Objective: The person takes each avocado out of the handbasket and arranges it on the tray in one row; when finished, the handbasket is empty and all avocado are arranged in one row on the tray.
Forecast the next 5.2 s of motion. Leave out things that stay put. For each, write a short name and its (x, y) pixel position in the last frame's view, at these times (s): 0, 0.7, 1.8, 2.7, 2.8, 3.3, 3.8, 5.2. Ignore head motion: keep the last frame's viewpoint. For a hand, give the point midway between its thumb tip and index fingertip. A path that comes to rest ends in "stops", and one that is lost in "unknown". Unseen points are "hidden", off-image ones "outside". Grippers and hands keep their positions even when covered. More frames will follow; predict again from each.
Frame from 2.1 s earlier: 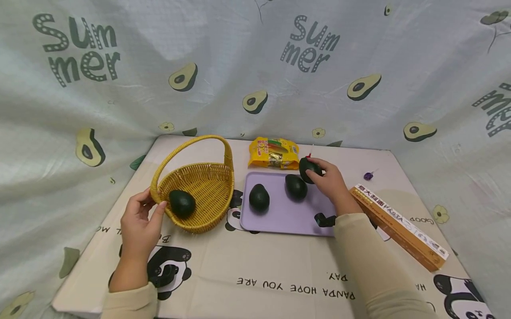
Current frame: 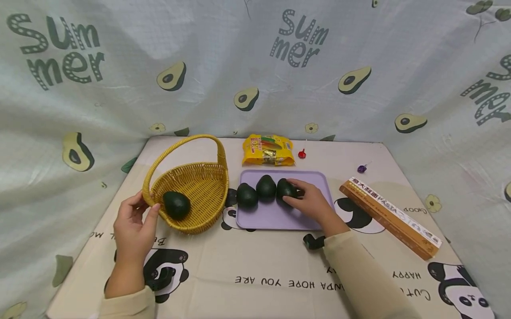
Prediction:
right hand: (281, 189) (285, 184) (260, 177) (226, 172) (224, 172) (211, 174) (195, 178) (168, 192)

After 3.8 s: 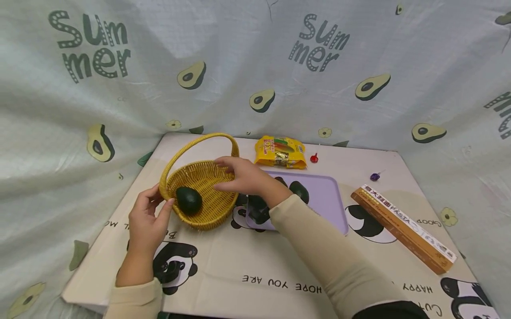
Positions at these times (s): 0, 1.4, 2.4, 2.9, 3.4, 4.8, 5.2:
dark green avocado: (188, 200) (189, 200) (189, 199) (194, 199) (199, 185) (252, 172) (276, 173)
right hand: (209, 175) (182, 188) (179, 199) (183, 198) (186, 186) (239, 172) (264, 175)

